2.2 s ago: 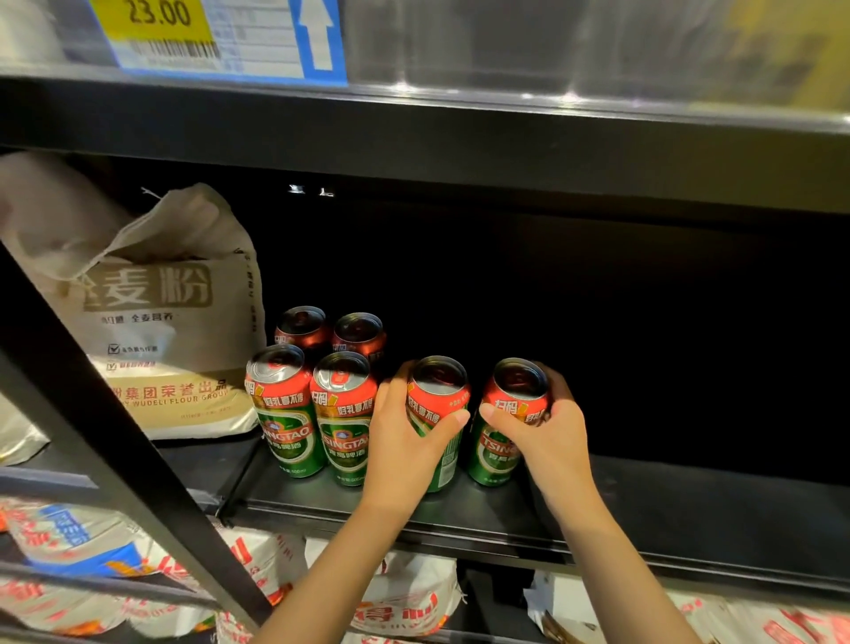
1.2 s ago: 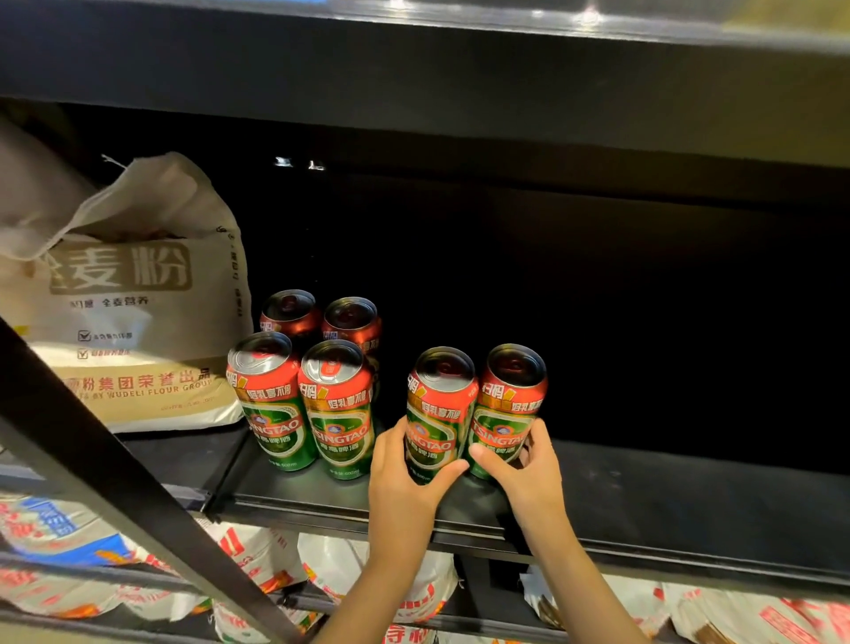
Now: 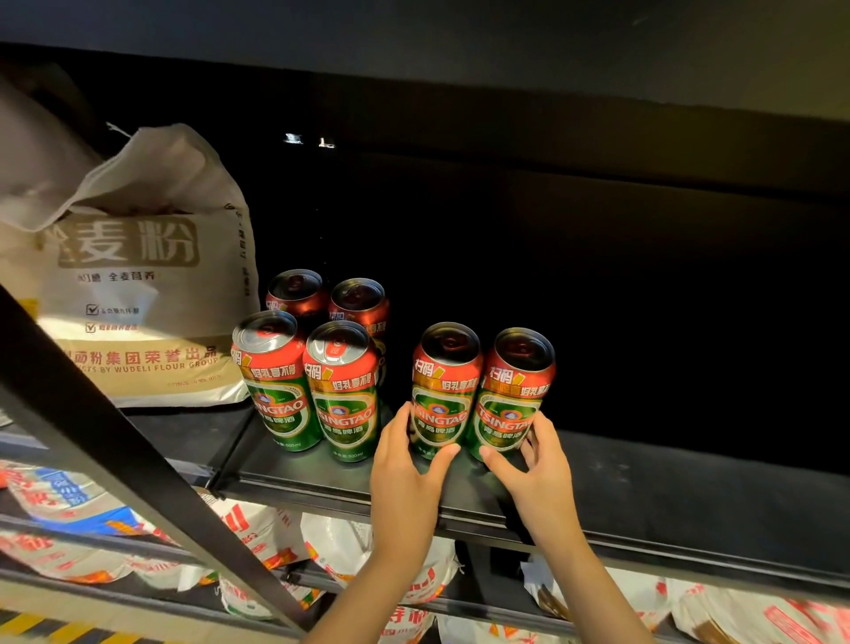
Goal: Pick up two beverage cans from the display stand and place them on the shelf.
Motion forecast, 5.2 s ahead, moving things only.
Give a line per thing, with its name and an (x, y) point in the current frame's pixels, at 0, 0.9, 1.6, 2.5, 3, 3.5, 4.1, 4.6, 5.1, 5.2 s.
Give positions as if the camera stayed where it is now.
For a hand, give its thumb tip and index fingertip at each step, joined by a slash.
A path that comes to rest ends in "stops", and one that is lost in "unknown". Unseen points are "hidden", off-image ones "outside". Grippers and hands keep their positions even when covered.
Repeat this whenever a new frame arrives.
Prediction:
green and red Tsingtao beer can: (444, 390) (432, 377) (424, 357) (422, 359) (420, 380) (420, 380) hidden hidden hidden hidden
green and red Tsingtao beer can: (510, 394) (498, 388) (488, 370) (487, 366) (486, 364) (499, 392) hidden hidden hidden hidden
left hand: (458, 445)/(410, 398) (444, 427)/(398, 399) (436, 405)/(390, 384) (433, 424)/(391, 393) (440, 446)/(407, 406) outside/(723, 632) unknown
right hand: (477, 451)/(501, 408) (468, 445)/(491, 407) (459, 424)/(478, 398) (458, 420)/(481, 393) (465, 422)/(492, 380) outside unknown

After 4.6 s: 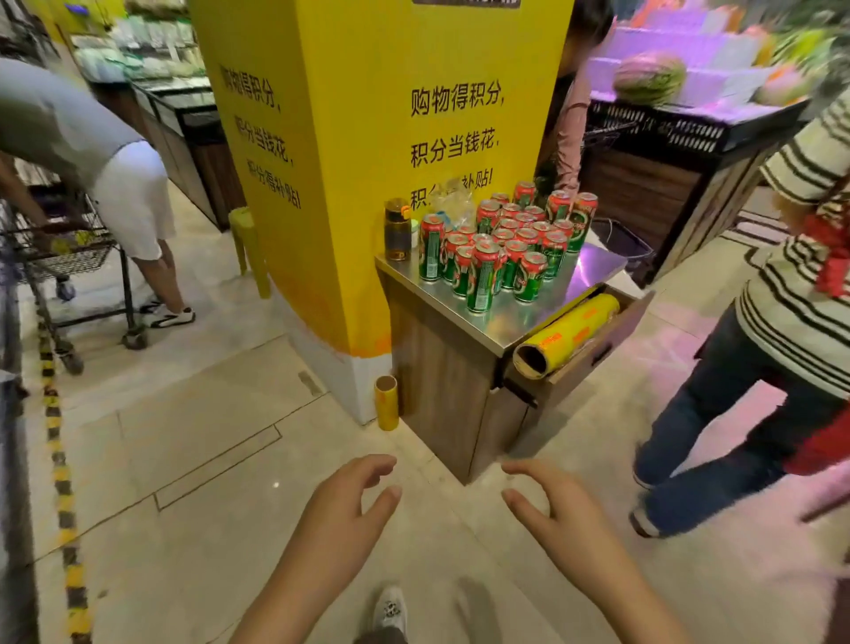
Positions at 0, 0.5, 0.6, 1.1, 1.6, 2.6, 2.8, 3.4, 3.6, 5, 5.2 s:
green and red Tsingtao beer can: (430, 247) (430, 247) (430, 247) (430, 247) (430, 247) (432, 248) (431, 237) (506, 231) (545, 261) hidden hidden
green and red Tsingtao beer can: (482, 277) (482, 277) (482, 277) (482, 277) (486, 276) (486, 279) (486, 281) (561, 313) (596, 361) hidden hidden
left hand: (397, 478)/(400, 451) (424, 312)/(427, 304) (438, 300)/(440, 293) (456, 252)/(453, 246) (427, 241)/(417, 229) (440, 243)/(437, 227) (442, 230)/(439, 215) (512, 218)/(524, 206) (549, 247)/(575, 236) unknown
right hand: (501, 486)/(495, 463) (510, 327)/(509, 314) (520, 316)/(521, 305) (494, 274)/(500, 260) (463, 272)/(490, 253) (464, 268)/(488, 257) (464, 268)/(489, 258) (541, 283)/(574, 283) (573, 320)/(621, 334) unknown

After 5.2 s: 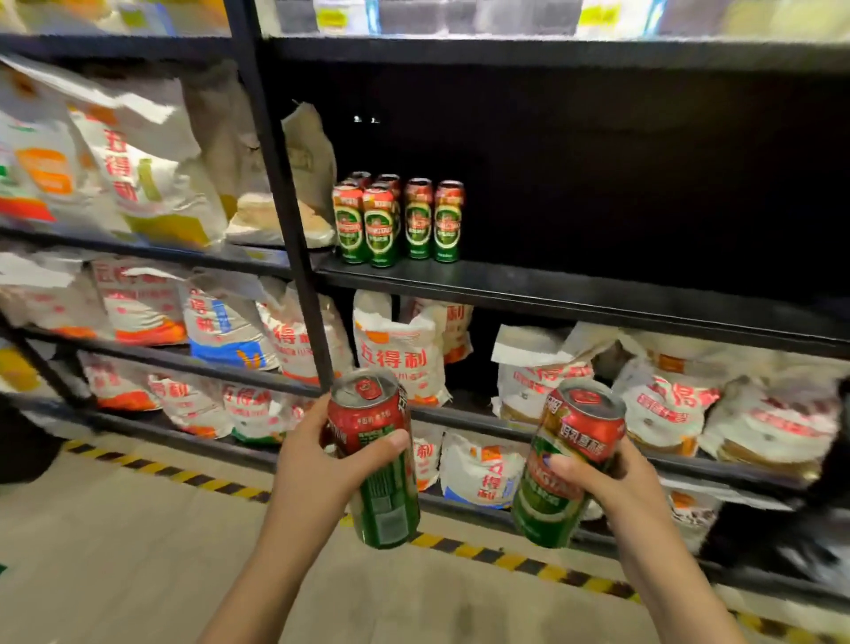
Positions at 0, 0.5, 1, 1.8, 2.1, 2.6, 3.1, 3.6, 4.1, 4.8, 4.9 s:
green and red Tsingtao beer can: (375, 458) (424, 316) (379, 225) (414, 213) (419, 219) (420, 217) (423, 231) (423, 233) (422, 233) (421, 227) (420, 224)
green and red Tsingtao beer can: (566, 463) (535, 311) (450, 236) (450, 220) (453, 220) (457, 226) (460, 234) stops
left hand: (423, 443)/(376, 393) (441, 307)/(422, 281) (397, 224)/(385, 205) (431, 219)/(422, 197) (436, 224)/(425, 204) (437, 227)/(421, 199) (436, 247)/(418, 233) (432, 254)/(418, 236) (434, 253)/(419, 241) (436, 250)/(412, 235) (435, 247)/(410, 232)
right hand: (541, 471)/(560, 422) (519, 318)/(532, 296) (439, 248)/(455, 230) (441, 232)/(456, 217) (444, 231)/(460, 216) (442, 243)/(465, 223) (445, 263)/(460, 244) stops

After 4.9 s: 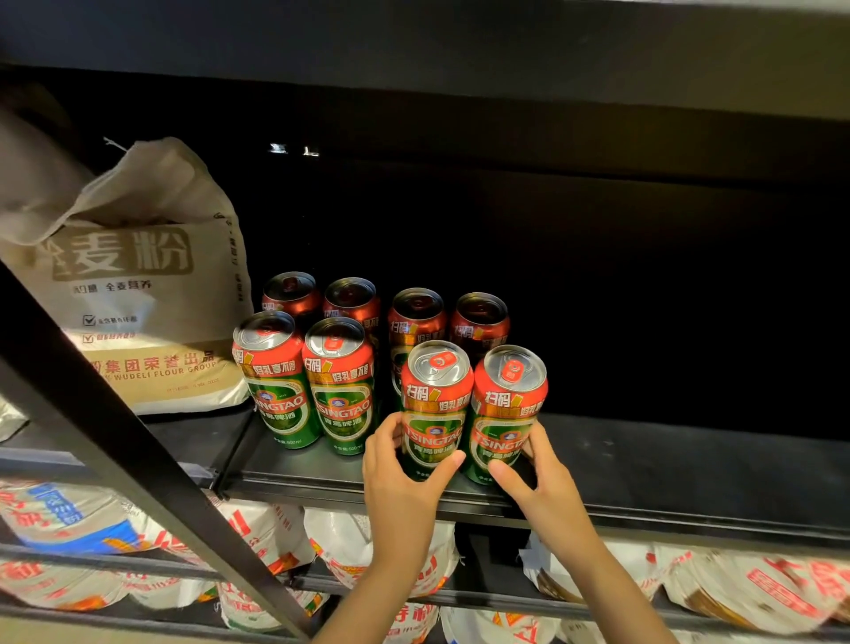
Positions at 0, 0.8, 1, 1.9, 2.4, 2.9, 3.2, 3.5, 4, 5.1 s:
green and red Tsingtao beer can: (433, 408) (413, 399) (412, 397) (411, 390) (409, 389) (403, 391) hidden hidden hidden hidden
green and red Tsingtao beer can: (503, 414) (479, 404) (479, 402) (479, 397) (480, 393) (462, 387) stops
left hand: (467, 452)/(410, 413) (430, 452)/(379, 414) (429, 447)/(379, 413) (423, 443)/(382, 412) (417, 458)/(383, 420) (472, 560)/(462, 505) outside unknown
right hand: (485, 464)/(504, 412) (463, 452)/(486, 413) (460, 451)/(485, 414) (458, 444)/(484, 407) (454, 439)/(485, 399) outside/(647, 633) outside unknown

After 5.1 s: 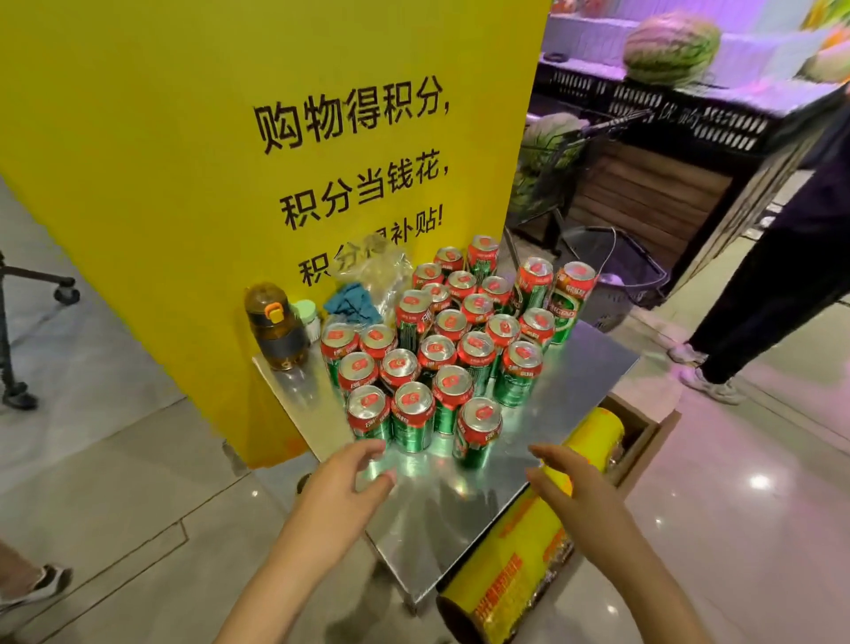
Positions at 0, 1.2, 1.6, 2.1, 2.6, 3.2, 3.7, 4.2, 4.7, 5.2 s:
green and red Tsingtao beer can: (414, 319) (416, 314) (415, 307) (418, 257) (347, 350) hidden hidden hidden hidden hidden
green and red Tsingtao beer can: (568, 301) (571, 293) (580, 310) (616, 279) (516, 322) outside hidden hidden hidden hidden
left hand: (394, 467)/(388, 435) (436, 324)/(407, 277) (434, 315)/(414, 282) (448, 247)/(400, 218) (363, 331)/(320, 297) unknown
right hand: (525, 469)/(522, 442) (553, 296)/(580, 275) (562, 312)/(585, 292) (603, 273)/(628, 245) (511, 328)/(510, 276) outside unknown

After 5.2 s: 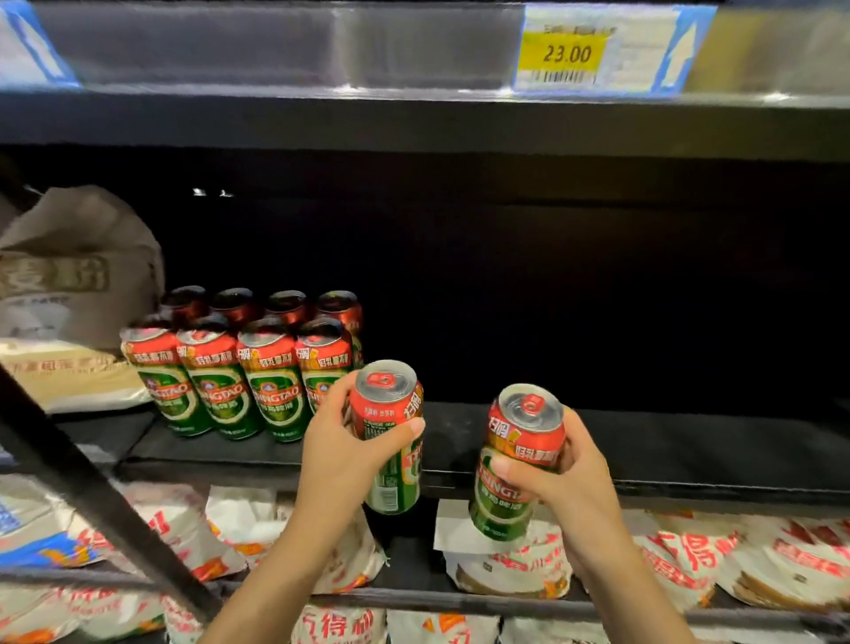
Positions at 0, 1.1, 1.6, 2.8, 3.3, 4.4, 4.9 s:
green and red Tsingtao beer can: (388, 437) (414, 364) stops
green and red Tsingtao beer can: (515, 462) (472, 364) (466, 358) stops
left hand: (418, 427)/(385, 372) (441, 359)/(408, 323) (439, 356)/(407, 317) (436, 411)/(402, 383) (435, 402)/(405, 385) (425, 407)/(398, 382) (431, 403)/(385, 381)
right hand: (494, 476)/(521, 405) (457, 370)/(476, 329) (445, 365)/(470, 324) (450, 403)/(465, 372) (450, 404)/(465, 372) (448, 400)/(465, 369) (447, 405)/(464, 376)

